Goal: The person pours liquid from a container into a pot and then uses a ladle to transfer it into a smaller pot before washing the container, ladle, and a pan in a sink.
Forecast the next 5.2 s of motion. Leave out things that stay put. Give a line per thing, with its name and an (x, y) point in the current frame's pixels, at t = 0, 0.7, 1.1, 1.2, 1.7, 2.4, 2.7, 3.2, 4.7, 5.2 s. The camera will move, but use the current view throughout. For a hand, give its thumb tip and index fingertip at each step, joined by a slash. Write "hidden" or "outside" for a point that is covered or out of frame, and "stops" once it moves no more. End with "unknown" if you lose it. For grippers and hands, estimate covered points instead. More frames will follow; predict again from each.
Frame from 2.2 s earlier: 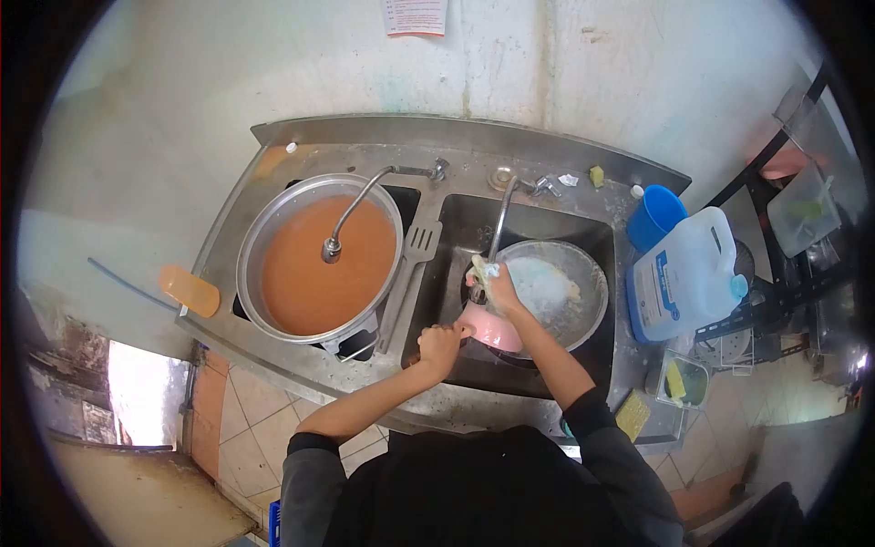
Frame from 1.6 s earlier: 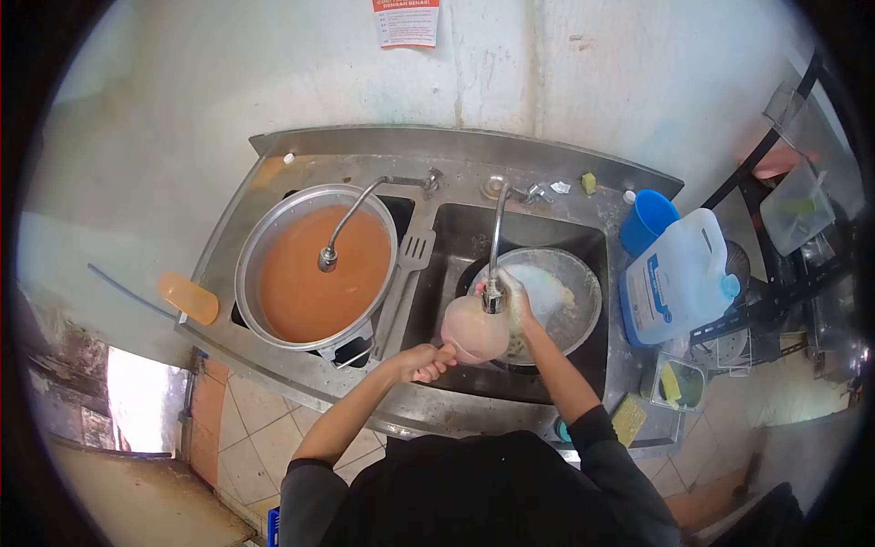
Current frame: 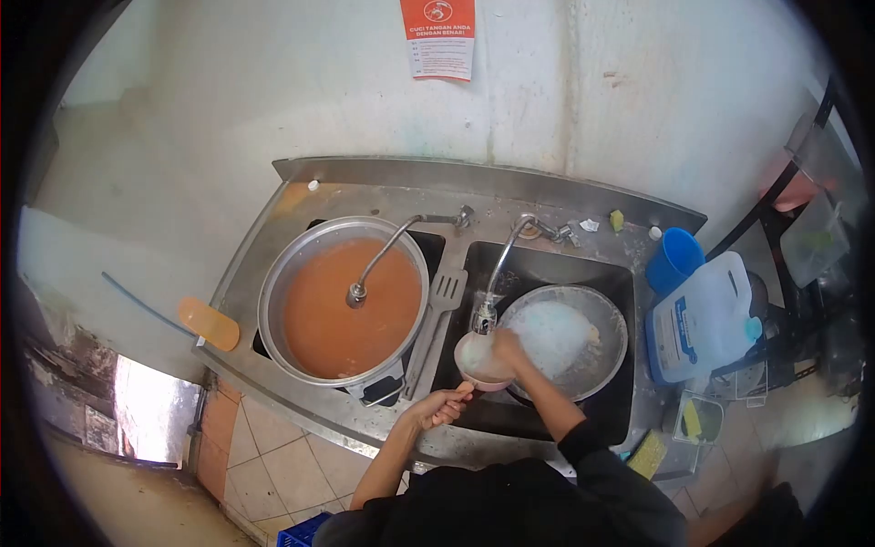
pink saucepan: (484, 361) (489, 361) (505, 361) (506, 366) (515, 365) (491, 362) (497, 354) (497, 369) (489, 356) (492, 355)
chrome flexible faucet spout: (500, 261) (500, 261) (518, 264) (518, 264) (535, 270) (538, 276) (529, 270) (530, 275) (504, 265) (504, 265)
left hand: (465, 391)/(469, 397) (474, 393)/(472, 398) (482, 373)/(478, 366) (491, 377)/(485, 368) (502, 383)/(500, 377) (486, 397)/(477, 408) (475, 386)/(465, 400) (472, 391)/(469, 405) (466, 384)/(464, 399) (467, 383)/(465, 397)
right hand: (493, 352)/(496, 349) (489, 349)/(499, 320) (504, 293)/(504, 304) (502, 293)/(498, 306) (527, 309)/(524, 321) (529, 303)/(522, 317) (517, 296)/(509, 310) (517, 303)/(509, 316) (480, 358)/(483, 362) (501, 303)/(507, 307)

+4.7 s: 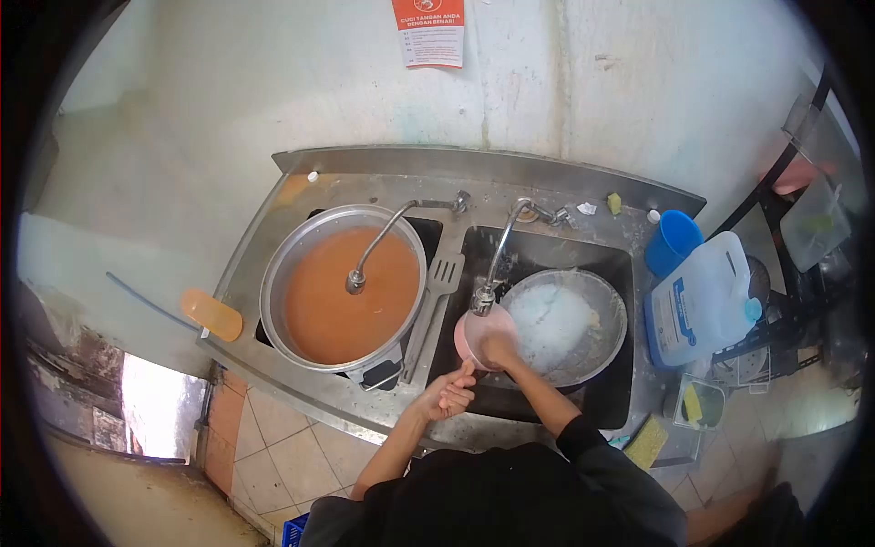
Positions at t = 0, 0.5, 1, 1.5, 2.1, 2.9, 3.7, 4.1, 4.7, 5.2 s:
pink saucepan: (485, 338) (489, 336) (475, 338) (483, 346) (524, 363) (502, 333) (512, 344) (484, 344) (491, 346) (487, 340)
chrome flexible faucet spout: (500, 248) (500, 248) (500, 248) (500, 248) (500, 248) (525, 258) (521, 256) (535, 263) (497, 243) (497, 243)
left hand: (463, 367)/(460, 381) (464, 365)/(462, 379) (457, 368)/(452, 384) (476, 377)/(477, 392) (489, 414)/(472, 407) (479, 373)/(479, 393) (492, 373)/(500, 381) (471, 380)/(479, 386) (469, 381)/(479, 388) (467, 377)/(481, 381)
right hand: (479, 342)/(481, 346) (497, 285)/(503, 289) (469, 332)/(463, 340) (506, 325)/(502, 333) (522, 328)/(510, 323) (498, 290)/(501, 312) (498, 285)/(491, 306) (528, 302)/(511, 308) (488, 324)/(482, 323) (485, 349)/(483, 345)

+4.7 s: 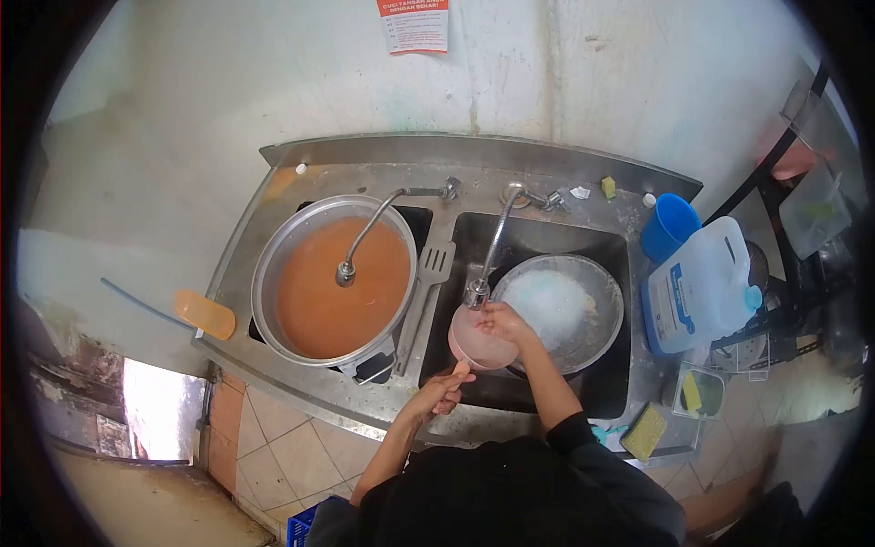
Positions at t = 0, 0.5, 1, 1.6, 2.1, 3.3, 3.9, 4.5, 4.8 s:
pink saucepan: (484, 336) (480, 330) (493, 349) (465, 294) (440, 238) (447, 302) (323, 324) (220, 332) (221, 319)
orange plastic bottle: (204, 315) (204, 315) (204, 315) (204, 315) (204, 315) (204, 315) (201, 311) (163, 310) (191, 313)
left hand: (463, 373)/(473, 379) (460, 368)/(474, 372) (470, 388)/(481, 392) (452, 380)/(447, 363) (396, 334)/(392, 307) (339, 365)/(316, 324) (202, 304)/(188, 294) (159, 309)/(147, 308) (191, 306)/(174, 304)
right hand: (481, 312)/(475, 312) (478, 338)/(477, 335) (489, 361)/(487, 354) (506, 312)/(489, 311) (526, 255)/(525, 248) (411, 341)/(410, 340) (351, 391)/(351, 368) (238, 365)/(235, 344) (239, 357)/(236, 335)

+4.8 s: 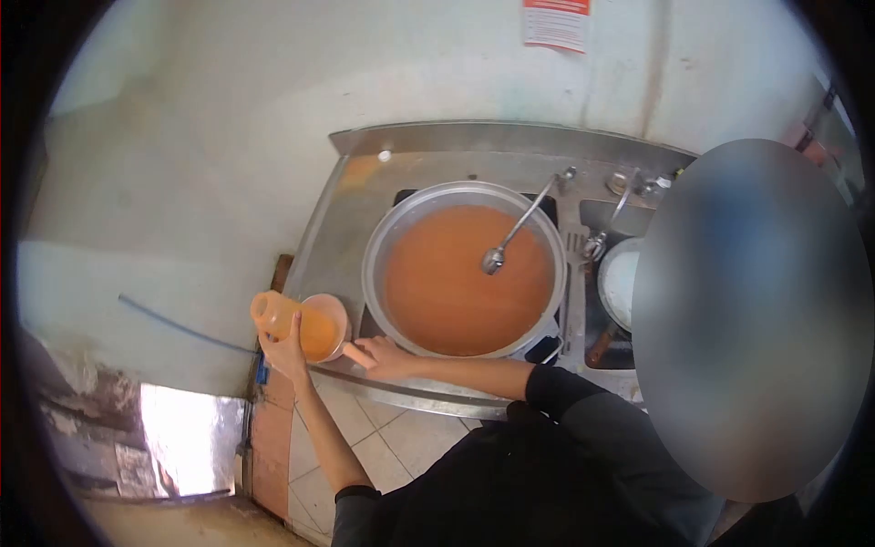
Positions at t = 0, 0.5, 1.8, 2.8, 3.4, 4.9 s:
teal bottle cap with strap: (707, 379) (707, 379) (594, 306) (631, 314) (630, 320) (641, 317)
yellow-green sponge: (766, 334) (766, 334) (769, 327) (690, 324) (692, 324) (709, 311)
left hand: (294, 315)/(261, 315) (305, 329)/(273, 346) (647, 311)/(630, 296) (679, 332)/(678, 311) (677, 336)/(678, 329) (678, 298)/(685, 317)
right hand: (369, 370)/(358, 344) (705, 372)/(716, 359) (768, 329)/(773, 325) (687, 334)/(686, 326) (690, 336)/(691, 319) (703, 317)/(706, 305)

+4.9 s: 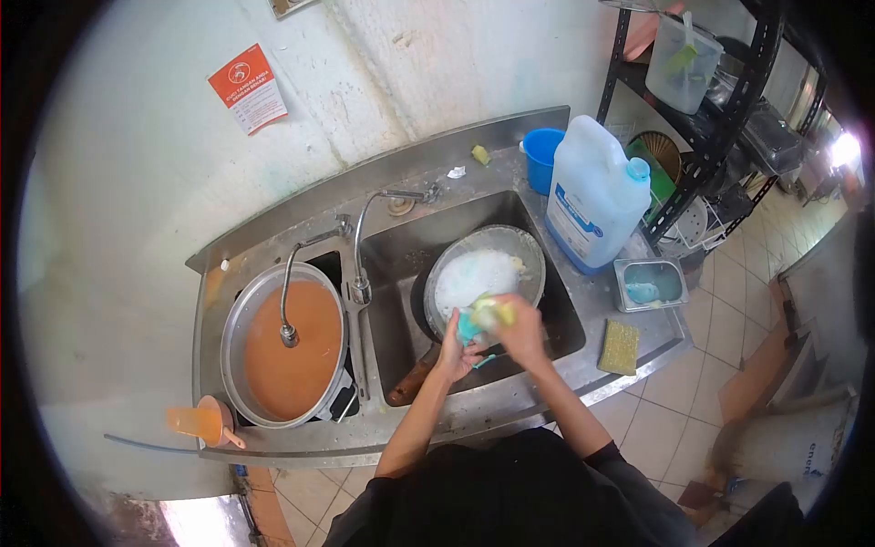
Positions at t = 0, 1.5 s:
teal bottle cap with strap: (468, 328) (385, 331)
yellow-green sponge: (495, 313) (634, 274)
left hand: (456, 310)/(476, 326) (368, 316)/(385, 319)
right hand: (491, 322)/(488, 307) (508, 223)/(512, 209)

